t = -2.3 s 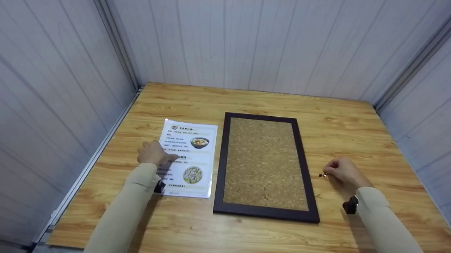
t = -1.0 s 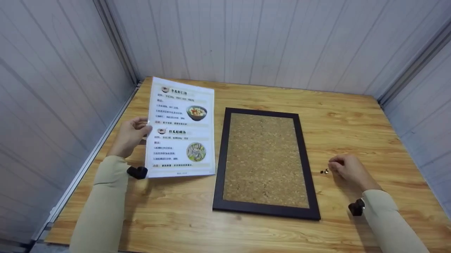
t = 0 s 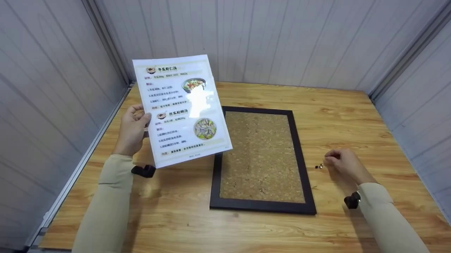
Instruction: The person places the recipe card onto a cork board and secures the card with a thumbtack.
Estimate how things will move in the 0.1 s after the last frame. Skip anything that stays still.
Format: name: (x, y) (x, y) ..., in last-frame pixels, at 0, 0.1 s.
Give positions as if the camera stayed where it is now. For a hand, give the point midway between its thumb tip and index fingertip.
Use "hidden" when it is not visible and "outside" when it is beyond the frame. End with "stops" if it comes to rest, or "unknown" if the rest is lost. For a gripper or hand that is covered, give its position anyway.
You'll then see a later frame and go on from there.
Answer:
right hand: (324, 156) (314, 149)

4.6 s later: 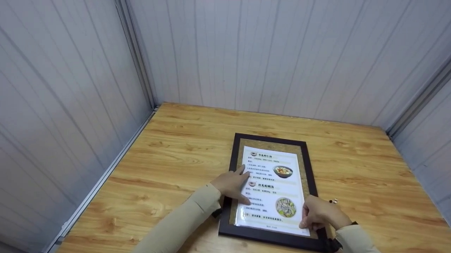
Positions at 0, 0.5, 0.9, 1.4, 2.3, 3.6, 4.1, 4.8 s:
silver thumbtack: (335, 201) (335, 201) (335, 201) hidden hidden (315, 177) (297, 162) (293, 156)
right hand: (301, 223) (300, 221) (301, 224) (328, 198) (329, 201) (314, 176) (296, 162) (290, 156)

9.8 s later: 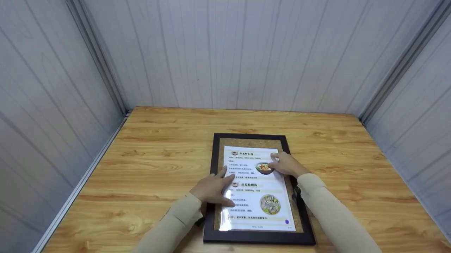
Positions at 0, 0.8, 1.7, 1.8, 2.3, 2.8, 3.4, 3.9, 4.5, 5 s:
silver thumbtack: hidden (318, 193) (317, 193) (316, 192) (308, 178) (279, 181) (244, 204) (230, 220) hidden hidden
right hand: (267, 157) (318, 184) (315, 192) (314, 192) (307, 179) (277, 180) (241, 204) (228, 221) (225, 224) (225, 224)

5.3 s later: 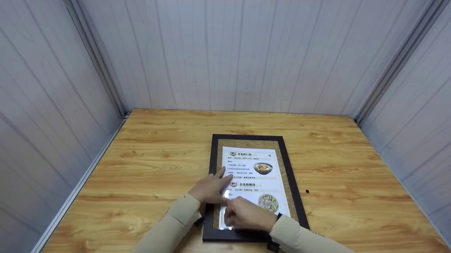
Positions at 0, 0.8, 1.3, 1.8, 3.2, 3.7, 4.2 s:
black thumbtack: (307, 191) (307, 191) (307, 191) (307, 191) (305, 191) (299, 181) (270, 161)
right hand: (224, 223) (226, 224) (227, 224) (225, 223) (302, 190) (297, 181) (267, 161)

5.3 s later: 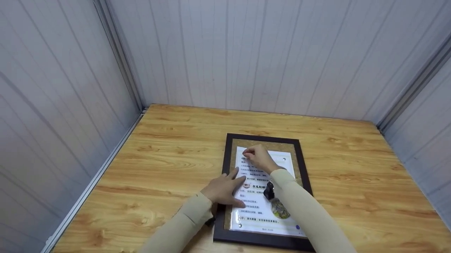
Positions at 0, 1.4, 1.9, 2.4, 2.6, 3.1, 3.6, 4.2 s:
right hand: (241, 152) (239, 153) (239, 152) (239, 152) (239, 153) (241, 159) (240, 161) (240, 164)

